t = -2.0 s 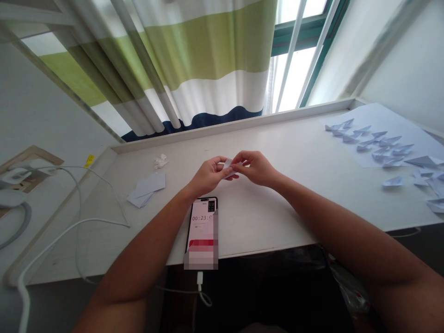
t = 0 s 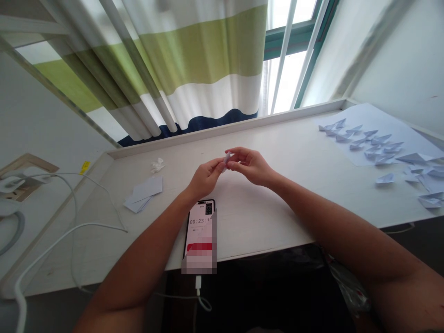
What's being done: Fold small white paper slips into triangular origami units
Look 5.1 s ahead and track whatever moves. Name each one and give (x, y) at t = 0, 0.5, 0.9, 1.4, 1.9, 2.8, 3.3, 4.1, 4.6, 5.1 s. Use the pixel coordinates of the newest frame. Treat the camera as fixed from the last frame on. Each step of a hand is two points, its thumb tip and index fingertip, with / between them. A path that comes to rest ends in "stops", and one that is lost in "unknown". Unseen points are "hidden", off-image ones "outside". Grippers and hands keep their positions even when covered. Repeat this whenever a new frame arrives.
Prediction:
small folded white paper: (228, 161) (228, 165) (228, 166) (225, 166) (231, 171) (227, 164) (222, 158) (224, 162) (222, 163) (224, 168)
left hand: (230, 164)/(234, 162) (228, 163)/(233, 162) (226, 160)/(233, 164) (233, 164)/(228, 167) (238, 172)/(238, 176) (231, 163)/(229, 169) (224, 156)/(222, 160) (230, 161)/(224, 163) (230, 159)/(223, 163) (232, 163)/(224, 166)
right hand: (224, 163)/(224, 156) (224, 161)/(227, 160) (227, 159)/(229, 161) (223, 164)/(223, 164) (225, 160)/(229, 167) (223, 160)/(226, 161) (226, 158)/(227, 157) (226, 159)/(230, 158) (227, 160)/(225, 159) (228, 159)/(231, 161)

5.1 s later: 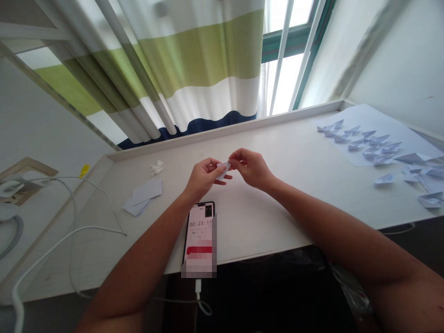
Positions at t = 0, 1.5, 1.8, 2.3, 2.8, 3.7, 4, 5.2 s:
small folded white paper: (223, 170) (219, 164) (215, 163) (219, 162) (218, 166) (219, 164) (216, 162) (223, 156)
left hand: (231, 165)/(223, 168) (230, 163)/(221, 164) (229, 162)/(222, 163) (226, 162)/(222, 161) (230, 166)/(227, 165) (228, 164)/(218, 160) (227, 163)/(219, 162) (222, 160)/(218, 156)

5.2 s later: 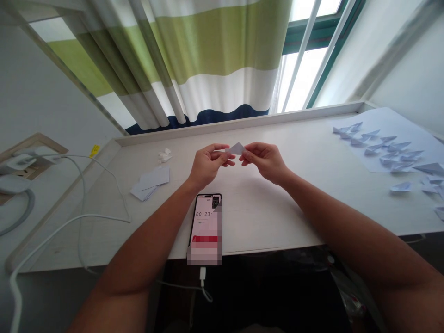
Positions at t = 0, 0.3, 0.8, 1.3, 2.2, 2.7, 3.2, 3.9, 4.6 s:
left hand: (236, 152)/(230, 149) (237, 152)/(235, 158) (235, 152)/(234, 156) (230, 152)/(228, 150) (234, 157)/(231, 155) (234, 156)/(230, 158) (236, 154)/(228, 150) stops

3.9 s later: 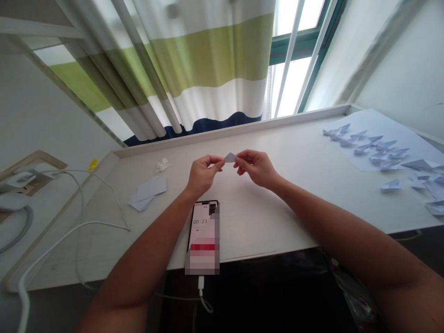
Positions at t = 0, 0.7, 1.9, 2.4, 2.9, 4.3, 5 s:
left hand: (228, 162)/(224, 161) (228, 159)/(222, 159) (230, 166)/(227, 171) (235, 168)/(228, 160) (234, 167)/(227, 158) (236, 165)/(229, 159) (236, 166)/(233, 162)

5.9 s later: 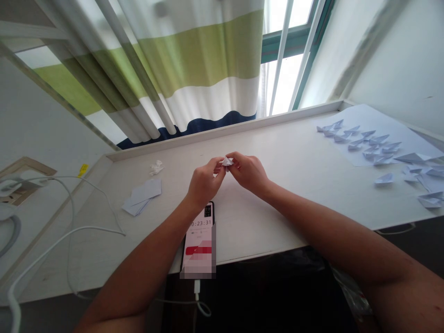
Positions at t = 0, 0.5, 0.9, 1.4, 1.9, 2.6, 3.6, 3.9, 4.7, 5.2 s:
left hand: (225, 167)/(227, 162) (225, 165)/(226, 164) (218, 160)/(223, 157) (227, 161)/(217, 154) (232, 169)/(223, 163) (234, 169)/(230, 176) (226, 164)/(223, 163) (223, 160)/(224, 165) (225, 159)/(227, 163) (230, 164)/(230, 164)
right hand: (228, 164)/(225, 161) (228, 163)/(227, 158) (222, 160)/(224, 158) (221, 160)/(226, 162) (220, 162)/(225, 169) (227, 156)/(238, 172) (223, 171)/(218, 165) (222, 172)/(220, 169) (221, 167)/(221, 168) (222, 161)/(224, 163)

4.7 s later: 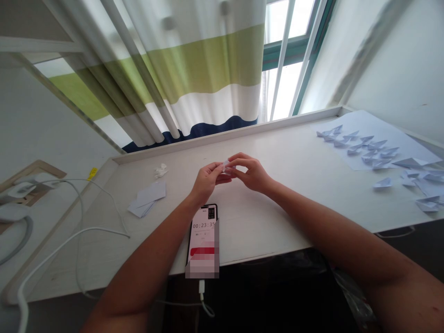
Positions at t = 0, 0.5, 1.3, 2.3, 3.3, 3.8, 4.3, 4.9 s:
right hand: (224, 170)/(224, 171) (226, 165)/(228, 167) (227, 169)/(225, 173) (227, 166)/(228, 167) (228, 164)/(230, 166) (229, 164)/(230, 166) (227, 165)/(233, 165) (226, 165)/(228, 166)

